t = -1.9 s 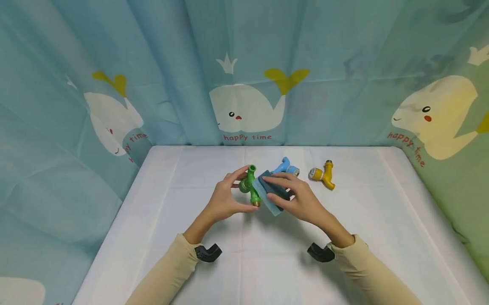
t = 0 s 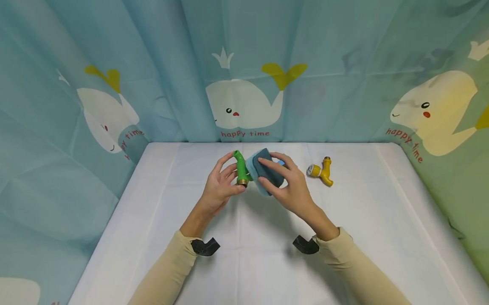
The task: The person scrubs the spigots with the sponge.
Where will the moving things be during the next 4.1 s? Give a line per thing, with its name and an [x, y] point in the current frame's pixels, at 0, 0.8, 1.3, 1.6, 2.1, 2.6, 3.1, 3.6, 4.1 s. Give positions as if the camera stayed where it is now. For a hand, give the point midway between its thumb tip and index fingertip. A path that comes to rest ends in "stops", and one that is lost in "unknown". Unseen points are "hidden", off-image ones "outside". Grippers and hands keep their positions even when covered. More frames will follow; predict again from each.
green spigot: [242, 169] [243, 170] [241, 182] [237, 183] [240, 187] [244, 190] [247, 186] stops
blue sponge with dark handle: [264, 171] [277, 169] [289, 174] [290, 178] [291, 182] [291, 183] [265, 189] [263, 192] [274, 187]
left hand: [240, 168] [237, 164] [244, 181] [241, 181] [236, 178] [234, 183] [247, 180] stops
right hand: [258, 173] [271, 168] [284, 173] [285, 176] [287, 180] [285, 182] [261, 189] [262, 191] [266, 185]

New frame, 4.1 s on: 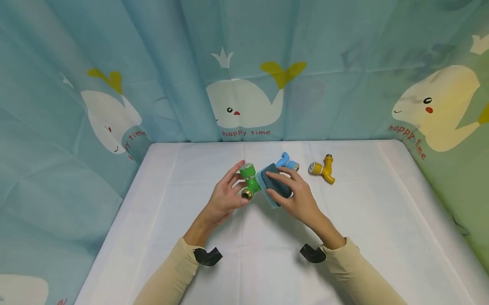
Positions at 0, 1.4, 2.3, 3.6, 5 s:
green spigot: [250, 182] [243, 187] [250, 188] [260, 197] [254, 183]
blue sponge with dark handle: [274, 185] [283, 175] [285, 184] [277, 184] [270, 184]
left hand: [246, 179] [240, 180] [245, 180] [261, 188] [250, 180]
right hand: [267, 183] [281, 178] [281, 184] [270, 193] [267, 182]

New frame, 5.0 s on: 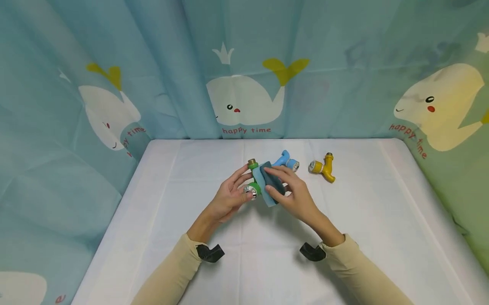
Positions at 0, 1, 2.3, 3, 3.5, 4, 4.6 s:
green spigot: [254, 181] [246, 172] [253, 180] [251, 182] [249, 182] [247, 178] [251, 182]
blue sponge with dark handle: [270, 183] [276, 179] [281, 183] [269, 184] [274, 177] [267, 181] [278, 176]
left hand: [251, 179] [239, 166] [249, 177] [249, 174] [255, 182] [256, 185] [259, 187]

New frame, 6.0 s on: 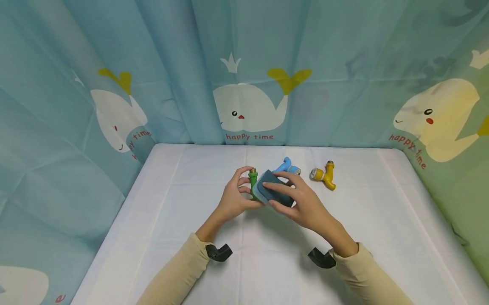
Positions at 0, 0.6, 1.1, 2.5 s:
green spigot: [254, 185] [253, 184] [252, 188] [244, 169]
blue sponge with dark handle: [273, 190] [277, 195] [278, 186] [342, 201]
left hand: [259, 185] [255, 182] [252, 182] [244, 163]
right hand: [269, 193] [274, 191] [275, 190] [338, 199]

